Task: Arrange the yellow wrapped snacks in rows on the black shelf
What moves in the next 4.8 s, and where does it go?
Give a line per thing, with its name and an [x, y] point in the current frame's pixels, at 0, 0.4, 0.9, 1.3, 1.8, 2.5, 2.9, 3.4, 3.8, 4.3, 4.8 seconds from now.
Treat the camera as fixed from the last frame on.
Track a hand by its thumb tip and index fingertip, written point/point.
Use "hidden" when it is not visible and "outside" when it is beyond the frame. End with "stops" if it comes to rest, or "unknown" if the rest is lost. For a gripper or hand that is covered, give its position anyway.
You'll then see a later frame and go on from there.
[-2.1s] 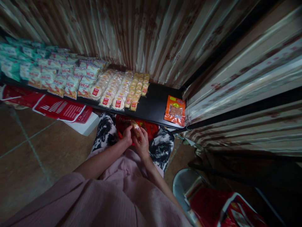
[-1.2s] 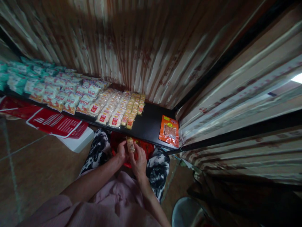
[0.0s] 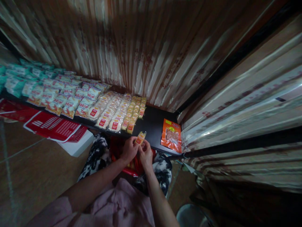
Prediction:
yellow wrapped snack: [140, 139] [142, 133] [144, 126] [145, 122] [144, 119] [142, 116] stops
left hand: [138, 144]/[139, 140] [140, 139]/[140, 133] [144, 133]/[144, 128] [147, 129]/[147, 126] [147, 126]/[148, 122] [145, 123]/[147, 118] [145, 123]/[147, 117] [145, 123]/[147, 117] [145, 126]/[147, 123] [143, 147]/[146, 141] [127, 157]/[128, 160]
right hand: [140, 145]/[141, 141] [143, 139]/[143, 135] [144, 132]/[144, 129] [145, 127]/[145, 125] [144, 123]/[144, 120] [144, 120]/[143, 117] [144, 120]/[143, 116] [143, 121]/[142, 116] [145, 124]/[145, 119] [143, 142]/[140, 137] [127, 159]/[125, 156]

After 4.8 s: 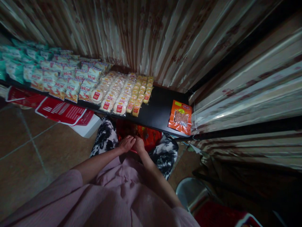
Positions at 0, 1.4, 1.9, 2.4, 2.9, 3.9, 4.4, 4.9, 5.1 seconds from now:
left hand: [134, 139]/[135, 142] [134, 139]/[135, 134] [134, 137]/[134, 134] [133, 138]/[136, 134] [134, 137]/[138, 133] [137, 136]/[139, 134] unknown
right hand: [134, 140]/[132, 138] [136, 140]/[136, 135] [137, 141]/[139, 134] [139, 141]/[139, 135] [140, 140]/[140, 132] [141, 139]/[137, 137] [140, 139]/[138, 135] [140, 139]/[139, 134] [140, 138]/[141, 134]

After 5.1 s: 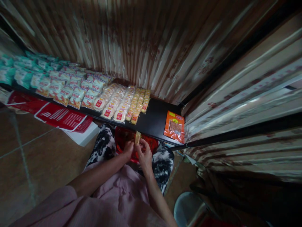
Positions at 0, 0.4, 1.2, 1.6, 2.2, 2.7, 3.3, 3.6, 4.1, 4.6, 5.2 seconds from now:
yellow wrapped snack: [138, 138] [139, 139] [146, 126] [147, 121] [147, 116] [146, 112] stops
left hand: [136, 144]/[139, 142] [134, 140]/[137, 140] [140, 131]/[142, 127] [143, 128]/[146, 123] [146, 124]/[147, 119] [147, 119]/[148, 115] [146, 117]/[148, 113] [147, 118]/[147, 113] [139, 123]/[143, 116] [139, 122]/[143, 115] [140, 129]/[144, 123]
right hand: [138, 144]/[139, 140] [138, 143]/[139, 140] [146, 131]/[146, 129] [148, 125]/[147, 124] [148, 118]/[148, 117] [148, 115]/[147, 113] [147, 113]/[147, 111] [146, 113]/[146, 111] [145, 112]/[146, 112] [146, 112]/[146, 111] [147, 115]/[149, 112]

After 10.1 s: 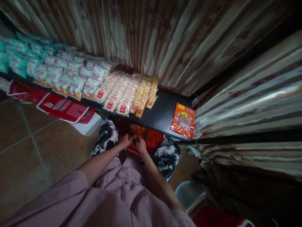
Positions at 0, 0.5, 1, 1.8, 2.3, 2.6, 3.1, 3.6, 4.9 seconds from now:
left hand: [132, 140]/[130, 139] [136, 140]/[135, 140] [136, 139]/[137, 139] [134, 139]/[138, 142] [132, 139]/[135, 142] [132, 144]/[133, 141] [133, 143]/[134, 141] [134, 139]/[136, 141] [134, 138]/[137, 141]
right hand: [136, 140]/[134, 135] [139, 140]/[140, 134] [140, 139]/[142, 135] [140, 139]/[141, 136] [139, 141]/[141, 138] [139, 141]/[140, 141] [139, 142]/[138, 140] stops

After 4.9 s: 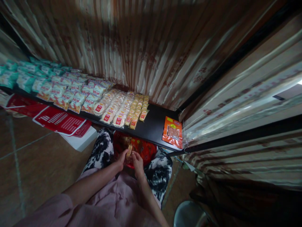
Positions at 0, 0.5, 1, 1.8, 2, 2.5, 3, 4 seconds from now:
yellow wrapped snack: [129, 152] [134, 150] [135, 150] [141, 138] [143, 133] [145, 126] [145, 123] [143, 119]
left hand: [129, 150]/[131, 152] [132, 150]/[133, 150] [132, 153]/[132, 150] [135, 143]/[138, 140] [135, 139]/[139, 135] [139, 135]/[142, 128] [140, 135]/[145, 129] [139, 129]/[143, 124]
right hand: [133, 153]/[131, 152] [135, 152]/[134, 150] [137, 152]/[137, 150] [142, 144]/[142, 141] [143, 139]/[144, 136] [144, 131]/[146, 128] [145, 127]/[146, 125] [144, 122]/[144, 120]

